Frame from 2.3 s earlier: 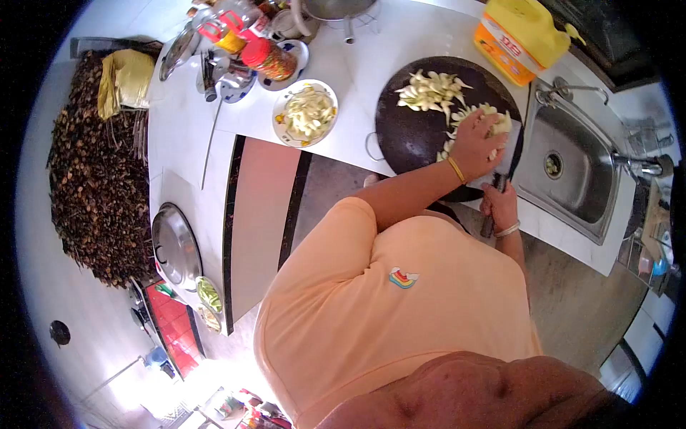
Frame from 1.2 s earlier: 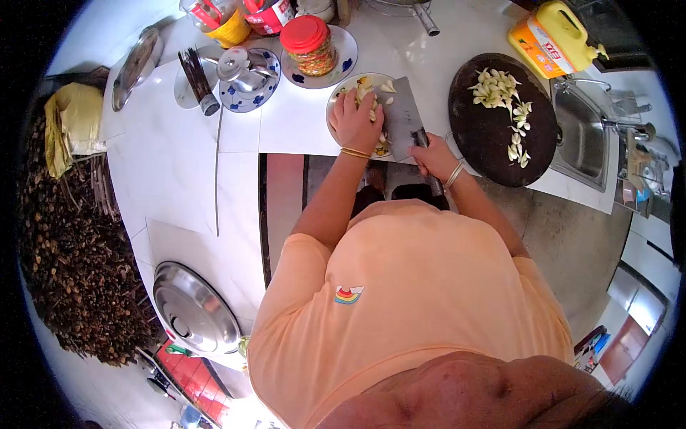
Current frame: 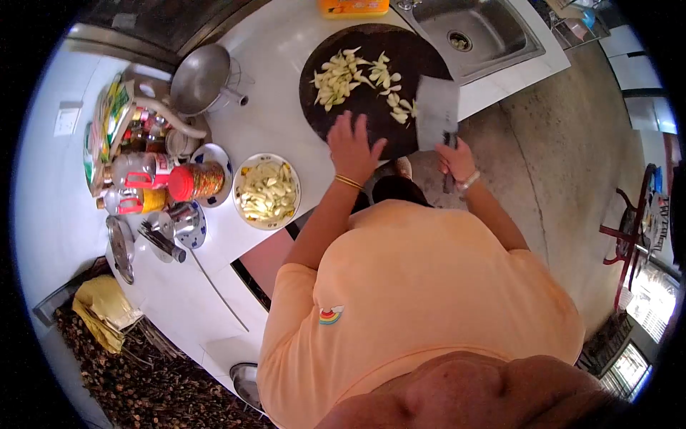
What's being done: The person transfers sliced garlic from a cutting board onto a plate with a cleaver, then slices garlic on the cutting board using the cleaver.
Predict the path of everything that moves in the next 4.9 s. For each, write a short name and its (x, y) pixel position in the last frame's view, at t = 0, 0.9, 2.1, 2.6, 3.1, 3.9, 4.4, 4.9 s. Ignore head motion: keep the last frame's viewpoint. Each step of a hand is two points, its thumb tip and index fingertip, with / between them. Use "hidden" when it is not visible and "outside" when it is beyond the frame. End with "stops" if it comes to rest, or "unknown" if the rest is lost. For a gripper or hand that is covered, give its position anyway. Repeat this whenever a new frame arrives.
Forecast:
steel cleaver: (438, 118) (448, 121) (434, 118) (433, 118) (427, 116) (356, 124) (287, 184) (397, 94)
small handful of sliced garlic: (392, 91) (405, 102) (400, 101) (400, 101) (405, 103) (339, 117) (251, 186) hidden
left hand: (378, 135)/(357, 114) (394, 94)/(385, 77) (376, 119)/(370, 115) (384, 100)/(380, 86) (422, 105)/(410, 86) (346, 122)/(332, 108) (257, 183)/(248, 180) (295, 126)/(276, 118)
right hand: (438, 146)/(441, 148) (450, 144)/(453, 148) (436, 142)/(440, 146) (436, 142)/(439, 146) (429, 142)/(432, 147) (370, 163)/(374, 162) (310, 203)/(315, 198) (407, 122)/(413, 123)

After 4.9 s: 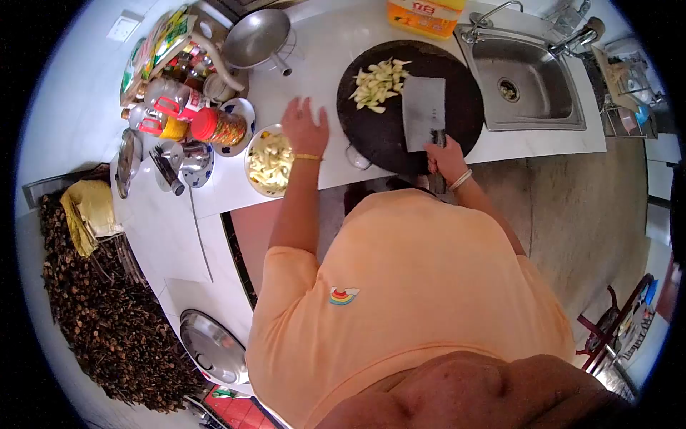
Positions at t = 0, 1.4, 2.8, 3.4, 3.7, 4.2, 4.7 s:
steel cleaver: (426, 116) (461, 98) (458, 101) (447, 97) (456, 96) (452, 104) (455, 106)
left hand: (323, 110)/(309, 98) (430, 101)/(433, 96) (440, 106)/(434, 113) (440, 108)/(434, 113) (426, 95)/(421, 96) (434, 104)/(430, 99) (434, 107)/(424, 113)
right hand: (426, 144)/(431, 147) (467, 123)/(469, 124) (476, 131)/(478, 128) (465, 124)/(470, 121) (468, 123)/(472, 122) (466, 133)/(469, 132) (474, 132)/(475, 127)

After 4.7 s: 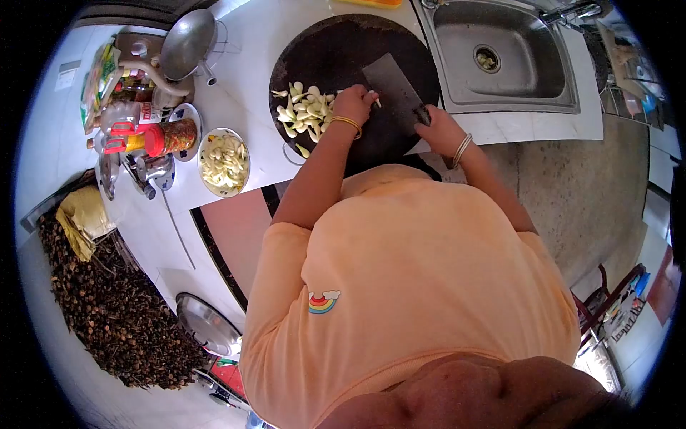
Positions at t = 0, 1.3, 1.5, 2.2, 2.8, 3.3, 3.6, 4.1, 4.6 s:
left hand: (374, 94)/(364, 100) (372, 94)/(364, 97) (353, 85)/(348, 87) (379, 96)/(366, 95) (378, 95)/(367, 99) (378, 95)/(368, 100) (376, 95)/(367, 100) (370, 93)/(360, 94) (340, 116)/(337, 110)
right hand: (417, 125)/(423, 117) (404, 122)/(412, 117) (408, 123)/(414, 119) (413, 120)/(421, 115) (417, 122)/(421, 121) (410, 120)/(417, 119) (408, 119)/(414, 119) (396, 116)/(402, 115) (400, 128)/(410, 124)

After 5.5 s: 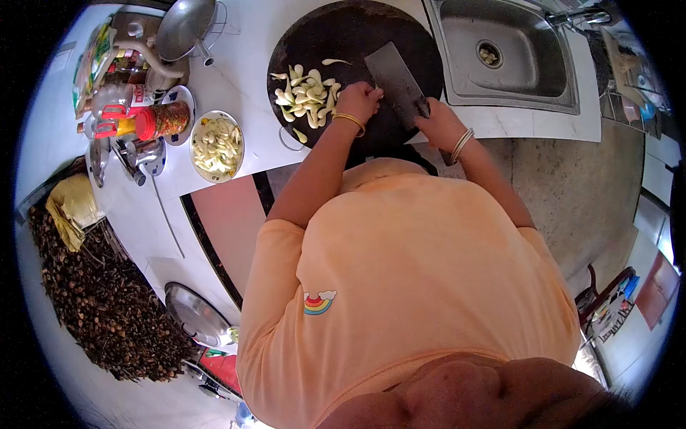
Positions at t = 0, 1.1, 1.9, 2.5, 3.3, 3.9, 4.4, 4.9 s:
left hand: (380, 91)/(373, 99) (380, 91)/(371, 98) (382, 97)/(370, 101) (380, 98)/(371, 103) (352, 93)/(345, 90) (380, 99)/(372, 105) (370, 91)/(362, 97) (355, 110)/(347, 107)
right hand: (416, 117)/(423, 111) (405, 115)/(413, 112) (413, 121)/(422, 111) (400, 123)/(409, 123) (407, 123)/(417, 120) (413, 125)/(421, 118) (404, 115)/(413, 111) (410, 125)/(419, 119)

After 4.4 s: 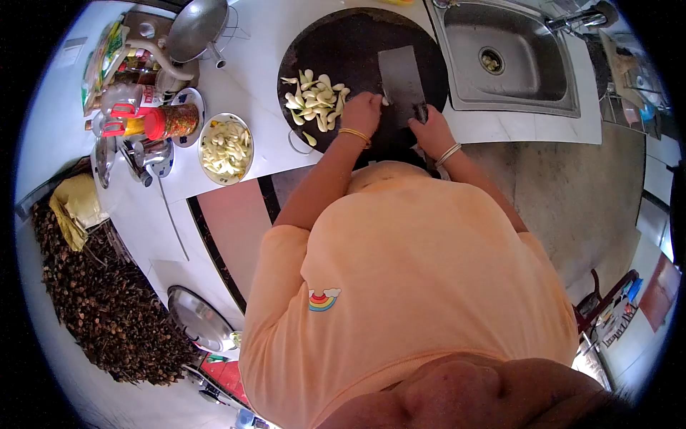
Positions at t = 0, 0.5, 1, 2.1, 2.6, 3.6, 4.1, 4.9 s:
steel cleaver: (403, 88) (403, 96) (402, 98) (400, 95) (400, 93) (401, 93) (411, 86) (428, 89)
left hand: (378, 95)/(370, 102) (364, 114)/(356, 111) (385, 106)/(377, 112) (359, 108)/(357, 105) (364, 106)/(356, 101) (382, 98)/(373, 106) (380, 98)/(368, 104) (387, 97)/(375, 89)
right hand: (411, 120)/(419, 116) (417, 128)/(426, 123) (415, 131)/(421, 128) (412, 126)/(423, 122) (413, 126)/(423, 121) (414, 123)/(419, 124) (411, 118)/(418, 120) (427, 122)/(432, 122)

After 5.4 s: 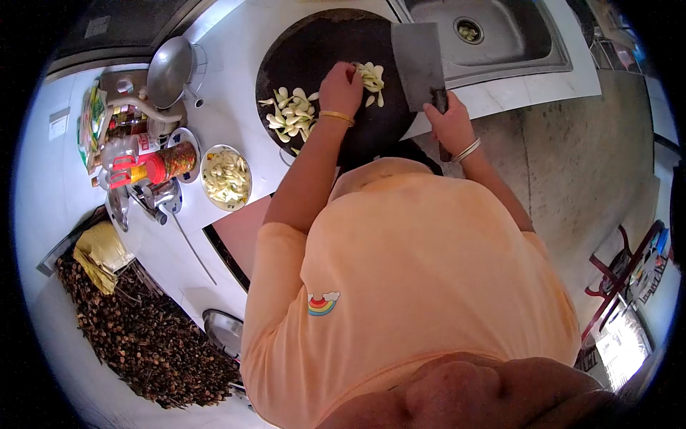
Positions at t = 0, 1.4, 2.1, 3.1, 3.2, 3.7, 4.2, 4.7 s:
steel cleaver: (420, 70) (423, 61) (368, 101) (368, 94) (369, 91) (368, 103) (366, 104) (368, 93)
left hand: (359, 76)/(353, 74) (344, 70)/(339, 67) (352, 106)/(342, 113) (348, 107)/(339, 113) (340, 112)/(331, 117) (357, 110)/(351, 121) (355, 113)/(350, 117) (317, 124)/(311, 125)
right hand: (426, 105)/(433, 103) (438, 95)/(448, 90) (397, 130)/(404, 118) (394, 124)/(402, 117) (395, 122)/(402, 114) (395, 133)/(401, 120) (391, 132)/(400, 130) (390, 124)/(399, 121)

